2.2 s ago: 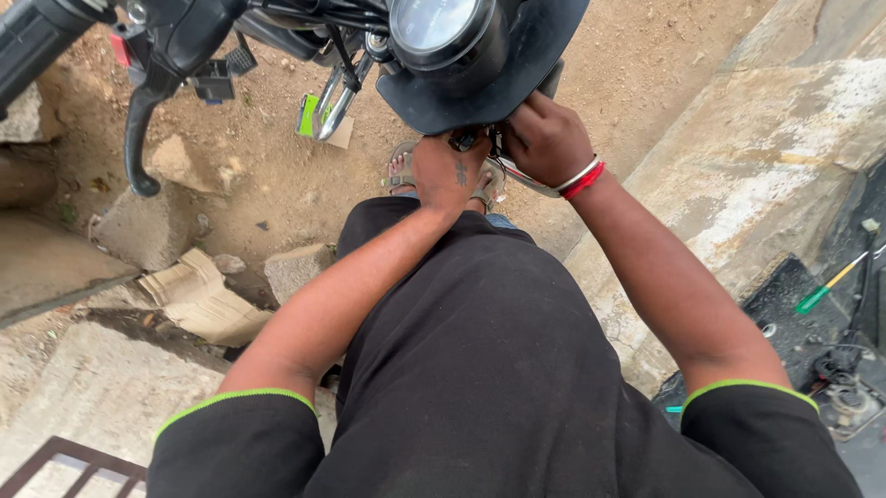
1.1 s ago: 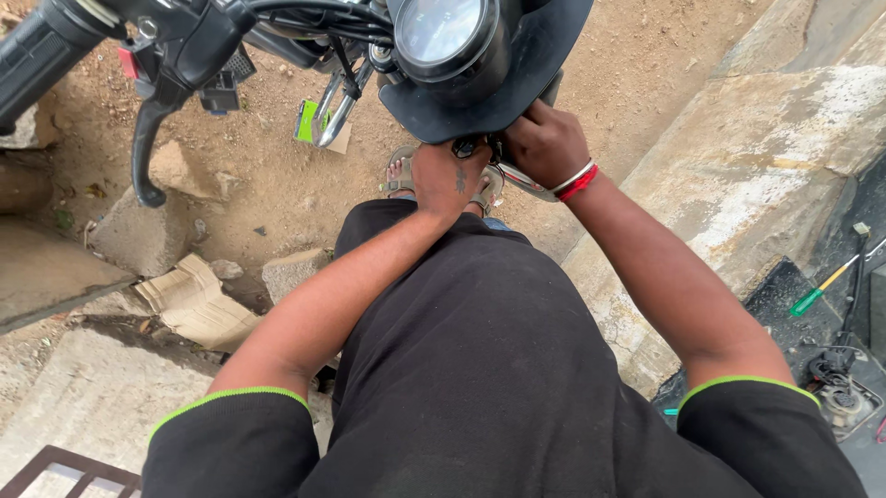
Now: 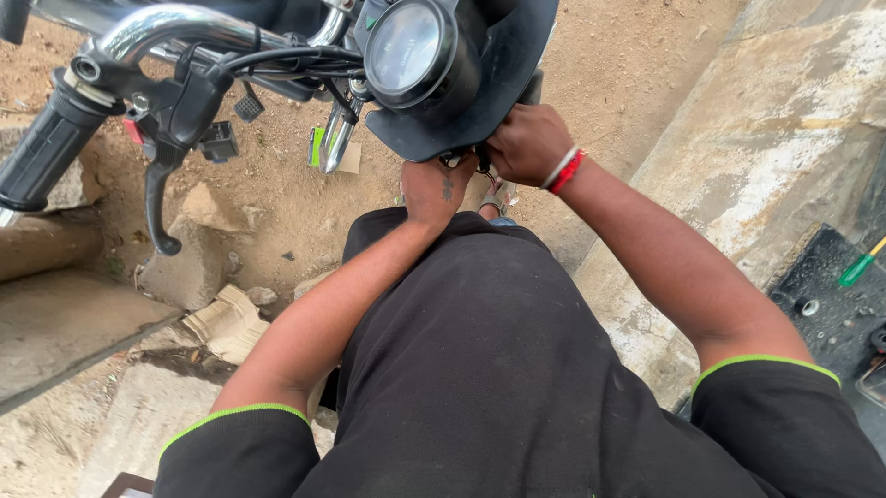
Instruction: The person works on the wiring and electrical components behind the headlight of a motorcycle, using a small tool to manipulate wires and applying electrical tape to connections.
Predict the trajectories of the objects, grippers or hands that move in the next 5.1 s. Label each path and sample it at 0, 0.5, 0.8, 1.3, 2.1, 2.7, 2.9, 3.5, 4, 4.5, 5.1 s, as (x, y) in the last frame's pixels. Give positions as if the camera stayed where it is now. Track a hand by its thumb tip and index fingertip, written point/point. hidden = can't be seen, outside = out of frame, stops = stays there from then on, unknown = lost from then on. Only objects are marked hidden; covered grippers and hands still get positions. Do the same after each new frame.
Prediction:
bundle of motorcycle wires: (465, 159) (470, 162) (467, 163) (470, 166) (475, 170) (473, 176) (474, 177) (467, 178) (467, 176) (460, 172) (472, 162)
right hand: (485, 139)/(488, 136) (492, 143)/(489, 138) (490, 147)/(487, 138) (492, 143)/(497, 131) (493, 142)/(497, 142) (477, 144)/(481, 164) (493, 165)/(497, 145) (478, 149)/(479, 157) (482, 159)/(472, 147) (470, 164)/(472, 152) (488, 139)/(482, 131)

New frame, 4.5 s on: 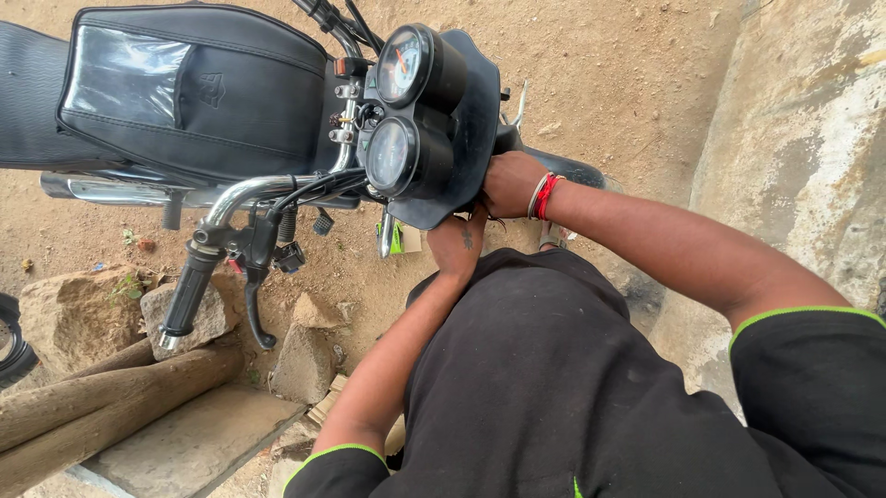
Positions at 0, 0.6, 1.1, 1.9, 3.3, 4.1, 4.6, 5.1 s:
bundle of motorcycle wires: (475, 210) (483, 198) (486, 190) (497, 181) (496, 180) (501, 181) (473, 184) (475, 187)
left hand: (483, 199)/(470, 199) (487, 198)/(473, 196) (494, 188)/(477, 183) (472, 173)/(467, 165) (482, 182)/(473, 187) (489, 178)/(474, 178) (463, 185)/(455, 179) (525, 231)/(517, 227)
right hand: (483, 199)/(483, 188) (490, 173)/(484, 168) (489, 176)/(482, 168) (502, 181)/(491, 158) (497, 167)/(486, 155) (540, 173)/(526, 162) (730, 285)/(727, 278) (755, 302)/(752, 296)

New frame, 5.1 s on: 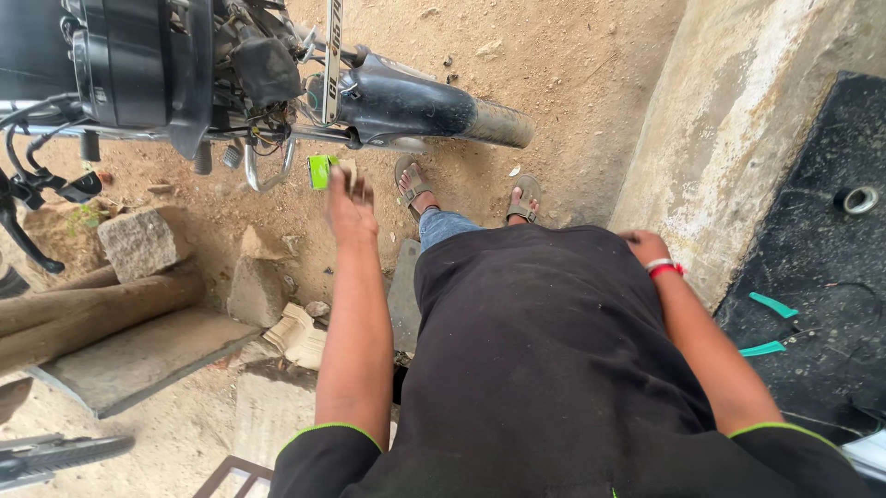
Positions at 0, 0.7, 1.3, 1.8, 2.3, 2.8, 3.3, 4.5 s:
bundle of motorcycle wires: (270, 127) (264, 129) (228, 118) stops
black plastic headlight visor: (194, 76) (194, 76) (194, 76) (194, 76) (206, 4) (207, 5) (174, 32) (171, 38)
black rubber wiring cover: (266, 72) (266, 72) (266, 72) (266, 72) (268, 33) (241, 18) (198, 17) (174, 29)
left hand: (334, 170)/(336, 167) (301, 112)/(306, 117) (238, 129)/(225, 111) (207, 143)/(203, 114) (250, 82)/outside (238, 44)/outside (204, 30)/outside (180, 26)/outside
right hand: (609, 234)/(613, 228) (575, 222)/(579, 218) (495, 187)/(502, 183) (309, 125)/(313, 98) (287, 46)/(306, 38) (325, 58)/(333, 55) (452, 116)/(462, 113) (466, 123)/(482, 122)

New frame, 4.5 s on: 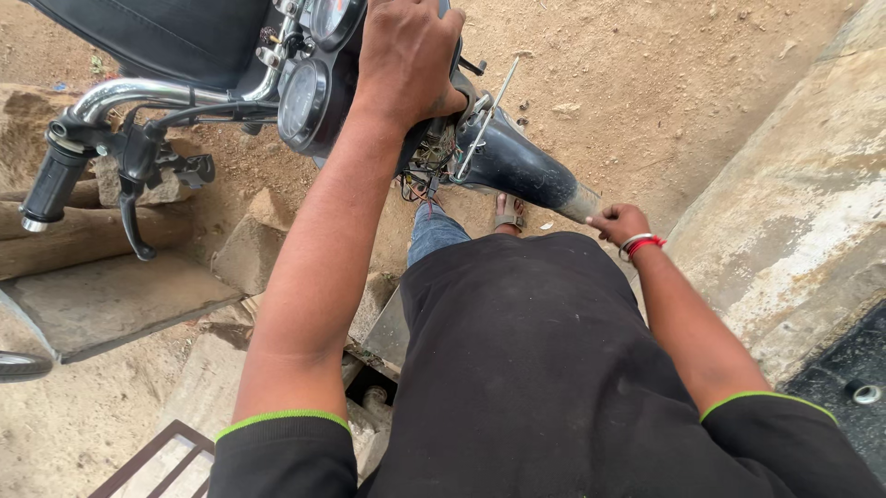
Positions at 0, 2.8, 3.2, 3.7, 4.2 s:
black plastic headlight visor: (415, 76) (403, 98) (403, 98) (404, 97) hidden
black rubber wiring cover: (460, 94) (439, 98) (439, 98) (441, 96) hidden
left hand: (447, 80)/(444, 26) (429, 83)/(424, 29) stops

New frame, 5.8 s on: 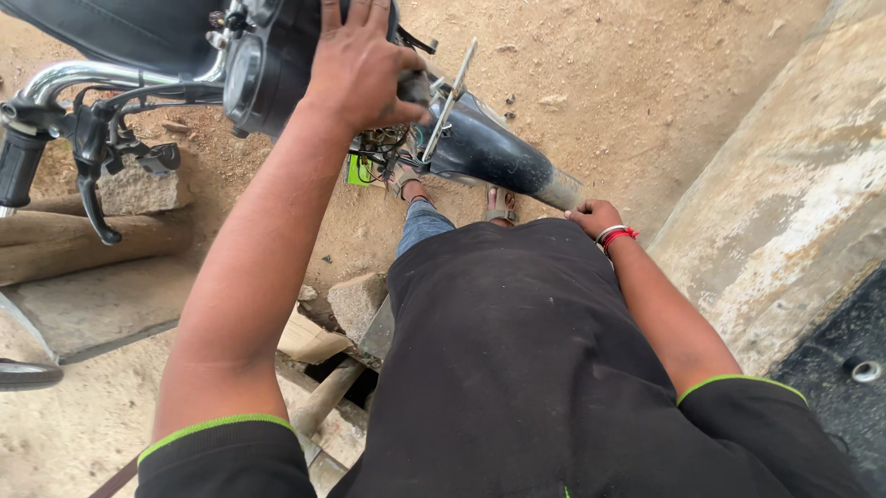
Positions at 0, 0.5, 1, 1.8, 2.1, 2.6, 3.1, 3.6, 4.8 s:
bundle of motorcycle wires: (381, 148) (382, 152) (384, 156) (388, 149) (393, 148) (395, 147) (398, 147) (394, 141) (394, 117)
black plastic headlight visor: (354, 62) (351, 89) stops
black rubber wiring cover: (413, 90) (403, 96) (394, 102) stops
left hand: (418, 119)/(417, 62) (454, 121)/(443, 115) (402, 164)/(403, 159) (418, 155)/(417, 152) (424, 150)/(423, 153) (424, 151)/(423, 154) (426, 154)/(425, 161) (410, 151)/(413, 144) (437, 170)/(408, 130)
right hand: (565, 214)/(575, 216) (569, 215)/(577, 215) (586, 195)/(591, 196) (591, 192)/(598, 190) (587, 194)/(594, 193) (591, 195)/(600, 195) (590, 194)/(598, 192) (583, 201)/(588, 200) (555, 259)/(564, 261)

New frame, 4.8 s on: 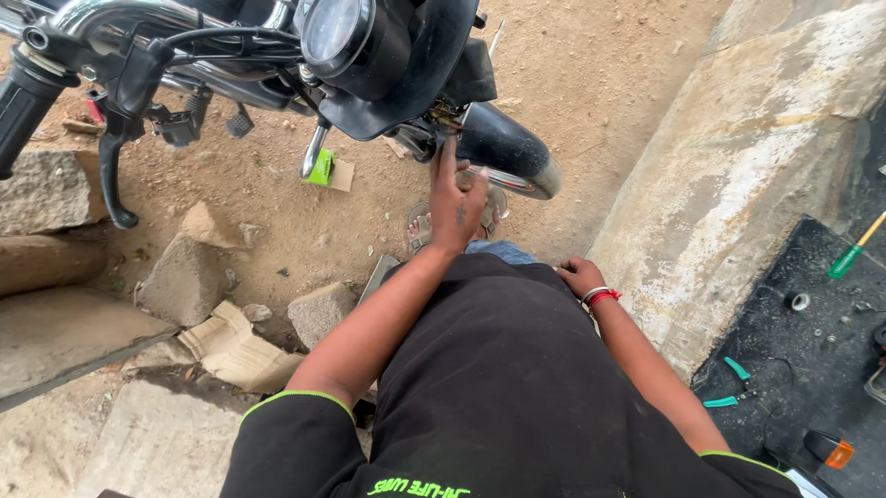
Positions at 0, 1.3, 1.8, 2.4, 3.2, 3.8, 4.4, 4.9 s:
roll of black electrical tape: (797, 302) (785, 353) outside (704, 351) (497, 337) (498, 307) (518, 299) (637, 302)
bundle of motorcycle wires: (443, 118) hidden hidden (398, 160) stops
left hand: (485, 172)/(452, 133) (474, 196)/(464, 204) (740, 343)/(749, 305) (580, 315)/(587, 294) (475, 275)/(469, 269) (440, 242)/(457, 258) (504, 256)/(503, 267) (551, 273)/(551, 231)
right hand: (552, 267)/(558, 268) (717, 347)/(736, 353) (736, 347)/(750, 339) (587, 332)/(601, 312) (489, 318)/(502, 304) (507, 277)/(491, 282) (519, 289)/(512, 293) (547, 285)/(534, 279)

